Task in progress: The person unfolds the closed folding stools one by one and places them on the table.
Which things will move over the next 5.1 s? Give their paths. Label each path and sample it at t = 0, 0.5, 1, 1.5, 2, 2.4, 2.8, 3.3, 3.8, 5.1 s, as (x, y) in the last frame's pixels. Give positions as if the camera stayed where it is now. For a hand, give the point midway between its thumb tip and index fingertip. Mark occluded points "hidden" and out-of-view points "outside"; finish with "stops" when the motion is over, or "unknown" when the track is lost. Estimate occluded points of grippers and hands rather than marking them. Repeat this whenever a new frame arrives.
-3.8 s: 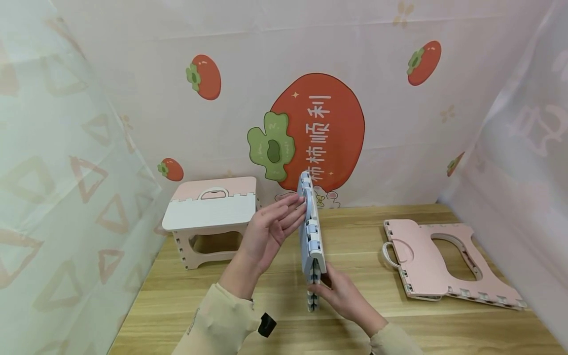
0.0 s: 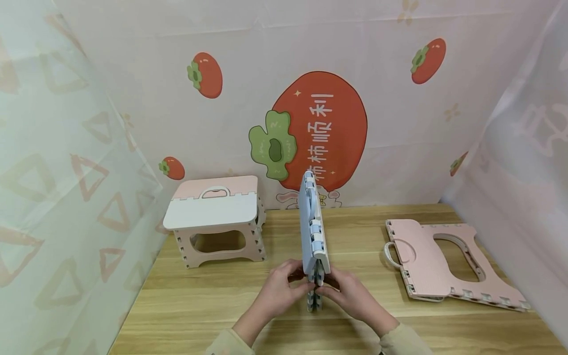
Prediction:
left hand: (310, 276) (309, 276) (306, 277) (304, 275) (302, 275) (300, 276) (299, 275) (298, 276) (296, 276) (292, 277)
right hand: (309, 278) (312, 279) (314, 278) (316, 277) (317, 277) (318, 278) (319, 278) (320, 278) (321, 277) (325, 277)

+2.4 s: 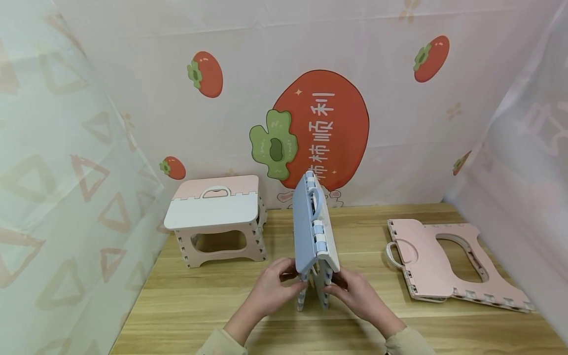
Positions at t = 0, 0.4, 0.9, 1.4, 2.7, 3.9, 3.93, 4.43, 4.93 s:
left hand: (301, 276) (301, 276) (299, 277) (297, 276) (293, 277) stops
right hand: (319, 279) (320, 279) (321, 279) (323, 278) (327, 277) (333, 276) stops

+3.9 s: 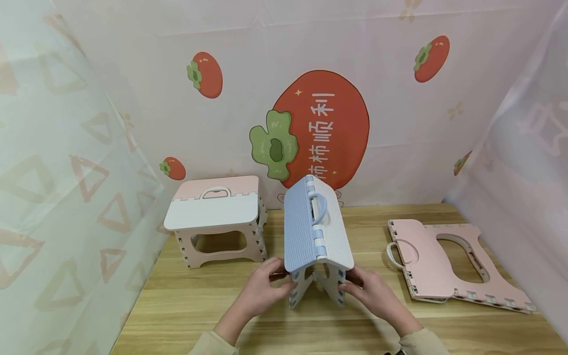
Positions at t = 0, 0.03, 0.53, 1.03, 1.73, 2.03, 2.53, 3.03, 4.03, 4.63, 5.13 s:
right hand: (334, 277) (334, 277) (336, 277) (336, 278) (337, 278) (337, 278) (341, 277) (368, 250) (324, 231) (320, 235) (322, 238)

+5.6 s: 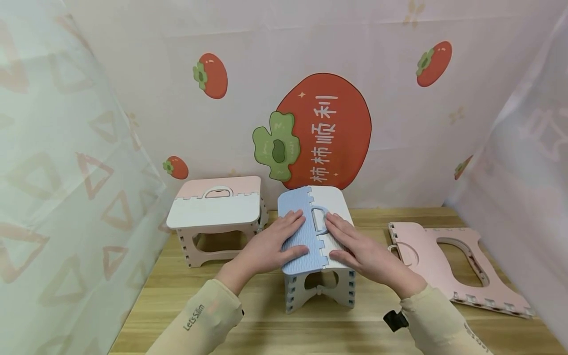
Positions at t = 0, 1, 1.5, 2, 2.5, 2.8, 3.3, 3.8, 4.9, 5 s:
right hand: (324, 240) (325, 240) (325, 241) (325, 241) (325, 241) (326, 241) (325, 241) (325, 242) (299, 269) (299, 269)

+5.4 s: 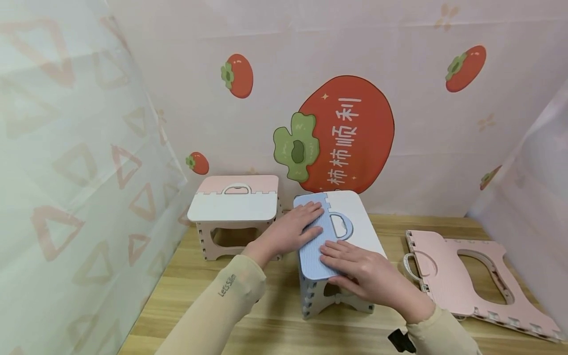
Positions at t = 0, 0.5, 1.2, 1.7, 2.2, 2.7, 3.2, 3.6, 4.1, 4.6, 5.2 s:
blue and white folding stool: (336, 249) (338, 250) (339, 249) (340, 248) (339, 245) (338, 241) (337, 237) (334, 234) (332, 229) (330, 226) (329, 222)
right hand: (319, 272) (324, 272) (330, 272) (332, 270) (343, 263) (347, 258) (351, 249) (355, 246) (356, 239) (357, 232) (357, 226)

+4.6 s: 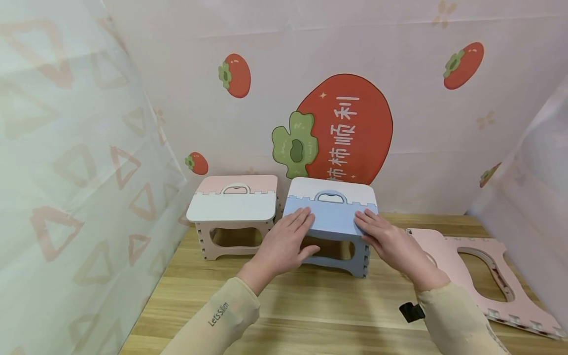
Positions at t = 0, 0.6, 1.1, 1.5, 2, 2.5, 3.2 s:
right hand: (356, 230) (356, 225) (356, 221) stops

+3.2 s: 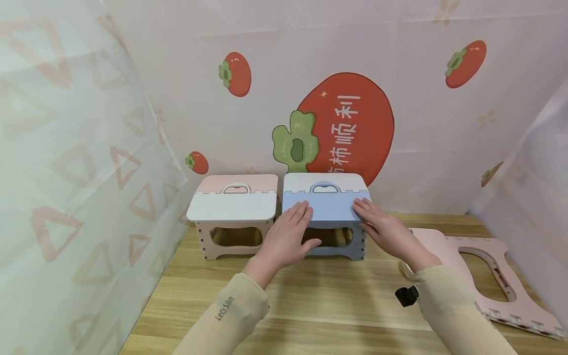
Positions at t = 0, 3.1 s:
pink folding stool: (471, 277) (459, 274)
left hand: (312, 225) (379, 276)
right hand: (355, 217) (475, 311)

